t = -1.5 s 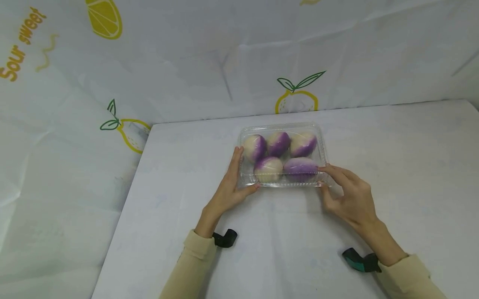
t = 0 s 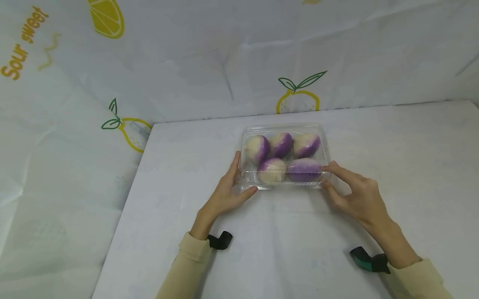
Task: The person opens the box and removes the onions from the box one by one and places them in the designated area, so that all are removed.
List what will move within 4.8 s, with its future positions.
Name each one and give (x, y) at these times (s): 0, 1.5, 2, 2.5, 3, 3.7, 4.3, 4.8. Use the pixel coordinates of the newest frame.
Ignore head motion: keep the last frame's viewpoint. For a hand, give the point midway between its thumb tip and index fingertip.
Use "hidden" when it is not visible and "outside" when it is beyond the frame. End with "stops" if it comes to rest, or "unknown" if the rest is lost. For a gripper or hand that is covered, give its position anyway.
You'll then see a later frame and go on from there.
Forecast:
clear plastic clamshell box: (285, 159) (283, 181) (284, 184) (286, 188) stops
left hand: (253, 170) (251, 185) (254, 189) stops
right hand: (331, 178) (343, 167) (351, 150) (353, 124) (345, 115) (332, 126) (327, 133) (327, 140)

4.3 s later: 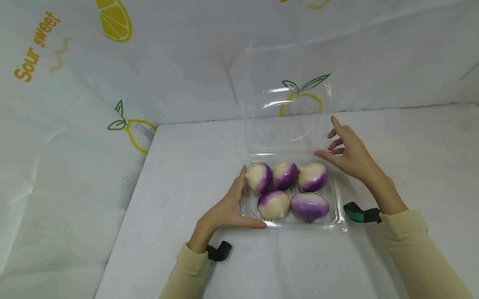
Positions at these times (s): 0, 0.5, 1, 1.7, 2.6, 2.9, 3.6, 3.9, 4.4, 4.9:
right hand: (331, 136) (330, 143) (334, 153) (327, 191) (315, 210) (313, 209) (312, 209) (314, 210) (319, 207) (323, 206)

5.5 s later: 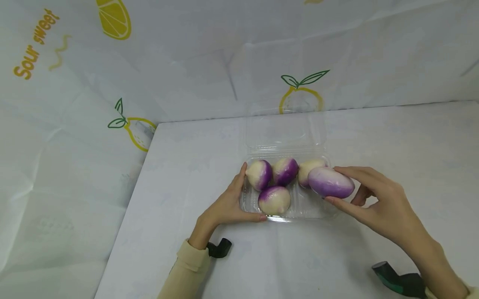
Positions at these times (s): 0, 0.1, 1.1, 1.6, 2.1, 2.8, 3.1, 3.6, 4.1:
pale purple and white onion: (331, 183) (333, 182) (357, 165) (362, 162) (366, 160) (365, 160) stops
right hand: (341, 191) (343, 190) (367, 174) (372, 167) (374, 163) (373, 163) (375, 162) stops

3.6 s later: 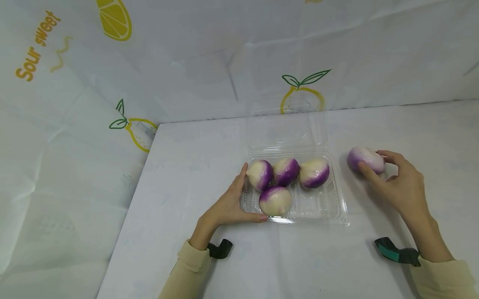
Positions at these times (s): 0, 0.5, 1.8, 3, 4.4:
right hand: (378, 161) (379, 161) (343, 170) (320, 178) (320, 177)

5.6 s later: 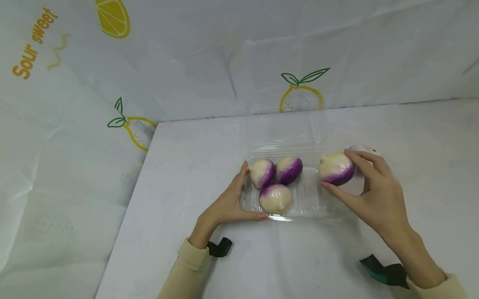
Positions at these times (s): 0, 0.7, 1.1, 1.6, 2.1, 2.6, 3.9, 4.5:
dark purple and cream onion: (338, 168) (382, 159) (407, 154) (412, 156) (410, 160) (409, 159) (404, 158) (403, 155)
right hand: (343, 173) (387, 160) (411, 150) (417, 151) (413, 155) stops

